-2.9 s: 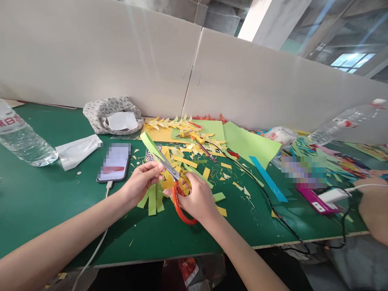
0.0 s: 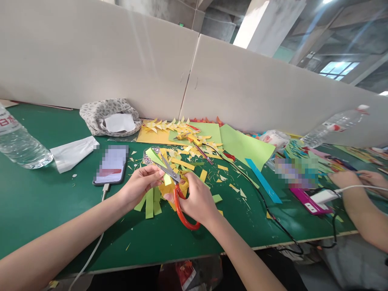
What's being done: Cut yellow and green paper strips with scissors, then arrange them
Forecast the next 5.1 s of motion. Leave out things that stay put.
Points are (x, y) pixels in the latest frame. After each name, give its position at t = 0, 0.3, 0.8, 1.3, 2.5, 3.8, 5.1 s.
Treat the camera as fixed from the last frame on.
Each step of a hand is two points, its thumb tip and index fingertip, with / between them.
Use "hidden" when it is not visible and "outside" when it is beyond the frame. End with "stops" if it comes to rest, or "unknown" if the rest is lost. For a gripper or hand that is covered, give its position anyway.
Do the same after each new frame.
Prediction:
red and yellow handled scissors: (178, 185) (178, 186) (177, 185) (187, 177) (177, 185) (212, 164) (231, 170)
light green paper strip: (159, 163) (160, 165) (160, 165) (166, 173) (164, 171) (168, 179) (168, 179)
yellow paper strip: hidden hidden hidden hidden hidden (161, 160) (156, 153)
left hand: (164, 172)/(162, 173) (165, 173)/(164, 175) (164, 173)/(163, 174) (171, 181)/(167, 181) (165, 173)/(165, 175) (167, 180)/(166, 167) (158, 161)/(156, 163)
right hand: (172, 193)/(182, 184) (173, 194)/(184, 188) (171, 194)/(185, 191) (175, 185)/(183, 184) (171, 194)/(183, 186) (205, 169)/(211, 167) (165, 185)/(175, 185)

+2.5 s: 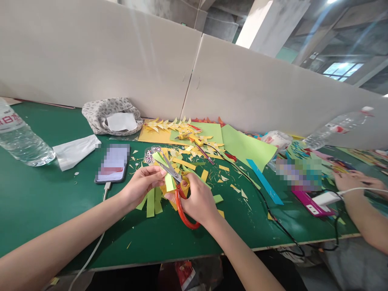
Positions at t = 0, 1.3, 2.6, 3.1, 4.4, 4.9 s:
red and yellow handled scissors: (179, 184) (213, 164) (218, 170) stops
light green paper strip: (166, 171) (169, 178) (169, 179) (195, 169) (200, 156) (197, 156)
yellow paper strip: hidden (162, 159) (158, 153) (163, 158) (173, 159) (176, 163)
left hand: (167, 172)/(166, 174) (168, 179)/(167, 166) (159, 160)/(158, 162) (166, 171)/(165, 174) (164, 168)/(167, 167) (167, 174)/(170, 172)
right hand: (172, 193)/(184, 185) (206, 169)/(212, 168) (166, 184)/(176, 184) (197, 161)/(200, 160) (202, 153)/(202, 156) (199, 153)/(198, 156)

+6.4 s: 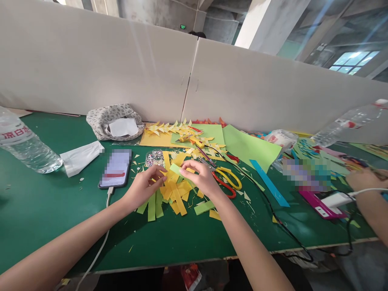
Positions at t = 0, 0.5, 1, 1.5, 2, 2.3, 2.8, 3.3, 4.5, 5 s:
light green paper strip: (181, 175) (178, 177) (178, 182) (178, 180) (177, 177) (170, 184) (165, 174) (173, 169) (180, 199) (178, 198)
yellow paper strip: (175, 165) (172, 164) (179, 161) (175, 157) (173, 160) (165, 165) (156, 162) (156, 161) (166, 172) hidden
yellow paper strip: hidden hidden hidden hidden hidden hidden (179, 200) (181, 194) (172, 180) (171, 181)
left hand: (166, 178)/(168, 174) (166, 178)/(162, 174) (165, 179)/(162, 174) (165, 177)/(159, 175) (168, 180)/(161, 174) (166, 176)/(159, 175) (162, 173)/(154, 169) (162, 171)/(155, 166) (172, 195)/(167, 183) (171, 194)/(171, 169)
right hand: (182, 169)/(183, 172) (179, 171)/(180, 176) (174, 176)/(176, 179) (173, 175)/(175, 170) (173, 176)/(173, 177) (169, 184)/(170, 183) (176, 172)/(177, 174) (175, 185)/(181, 186) (173, 170)/(178, 162) (176, 172)/(170, 165)

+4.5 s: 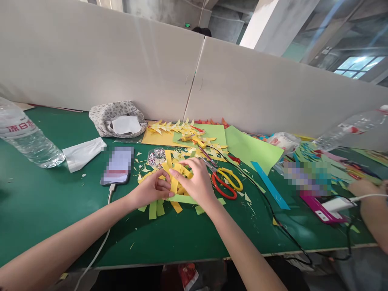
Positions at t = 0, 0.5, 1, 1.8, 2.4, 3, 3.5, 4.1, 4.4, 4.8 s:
light green paper strip: (182, 199) (180, 197) (181, 199) (184, 195) (185, 184) (185, 186) (184, 190) (185, 199) (184, 196) (183, 199)
yellow paper strip: (175, 179) (174, 181) (174, 183) (175, 180) (166, 197) (166, 194) (167, 191) (167, 196) (168, 190) (169, 202)
light green paper strip: hidden hidden hidden hidden (189, 160) (206, 161) (205, 178) (196, 177) (200, 170) (190, 175)
left hand: (174, 194)/(169, 182) (173, 193)/(173, 168) (174, 195)/(175, 171) (174, 191)/(169, 180) (167, 185)/(169, 184) (168, 183)/(169, 183) (166, 186)/(168, 184) (168, 190)/(170, 187) (166, 187)/(170, 185) (164, 190)/(173, 190)
right hand: (176, 169)/(181, 162) (178, 172)/(173, 164) (181, 171)/(179, 167) (180, 171)/(179, 167) (193, 163)/(193, 160) (212, 162)/(206, 161) (197, 175)/(199, 172) (192, 182)/(194, 185) (196, 165)/(198, 167) (186, 169)/(187, 172)

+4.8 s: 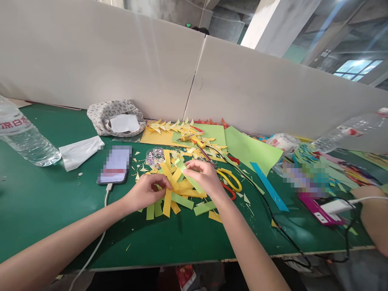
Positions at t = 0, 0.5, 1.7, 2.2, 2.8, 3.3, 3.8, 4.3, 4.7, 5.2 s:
light green paper strip: (181, 200) (184, 198) (184, 192) (183, 192) (184, 198) (184, 192) (183, 193) (178, 186) (175, 186) (176, 190)
yellow paper strip: (168, 173) (166, 172) (175, 167) (177, 167) (175, 169) (174, 167) (174, 167) (173, 166) (166, 167) (164, 163)
yellow paper strip: (167, 203) (172, 194) (177, 168) (178, 171) (177, 171) hidden hidden hidden hidden hidden
light green paper strip: (189, 175) (188, 188) (186, 188) (185, 187) (185, 192) (185, 189) (184, 190) (181, 181) stops
left hand: (163, 190)/(171, 191) (165, 188)/(171, 187) (170, 183)/(163, 175) (170, 183)/(163, 178) (171, 186)/(164, 178) (170, 184)/(165, 177) (170, 184)/(166, 176) (170, 183)/(168, 178) (168, 177)/(166, 178) (163, 177)/(161, 173)
right hand: (185, 169)/(186, 172) (182, 182)/(185, 184) (179, 176)/(175, 183) (178, 180)/(175, 184) (173, 181)/(176, 185) (174, 178)/(175, 178) (175, 180)/(174, 182) (171, 183)/(177, 189) (183, 186)/(188, 190) (192, 194)/(197, 189)

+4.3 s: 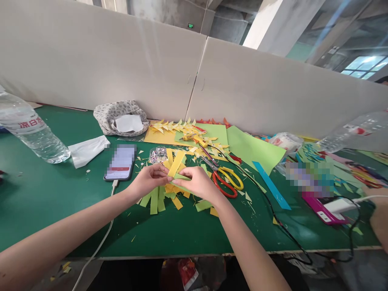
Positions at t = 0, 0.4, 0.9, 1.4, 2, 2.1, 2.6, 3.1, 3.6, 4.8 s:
light green paper strip: (180, 182) (178, 183) (178, 186) (178, 194) (178, 191) (178, 191) stops
yellow paper strip: (176, 163) (169, 165) (167, 161) (170, 166) (170, 166) (170, 166) (172, 168) stops
light green paper strip: (183, 178) (182, 178) (181, 179) (180, 186) (181, 184) (180, 185) (181, 188) (178, 185) (177, 185) (180, 187)
light green paper strip: hidden hidden hidden hidden (203, 167) (202, 166) (204, 159) (186, 172) (185, 172) (189, 168)
yellow paper strip: hidden (193, 190) (198, 186) (197, 167) (194, 171) (194, 171) hidden hidden hidden hidden
left hand: (173, 179)/(171, 174) (171, 174)/(169, 175) (166, 174)/(164, 170) (170, 179)/(159, 176) (170, 177)/(161, 174) (170, 178)/(162, 174) (171, 181)/(163, 175) (170, 178)/(162, 173) (169, 178)/(163, 174) (170, 181)/(166, 177)
right hand: (174, 179)/(179, 185) (185, 183)/(190, 186) (194, 191)/(198, 186) (197, 172)/(199, 166) (205, 170)/(209, 173) (203, 167)/(206, 170) (201, 155)/(205, 156) (183, 165)/(189, 165) (181, 164)/(190, 164) (187, 165)/(192, 165)

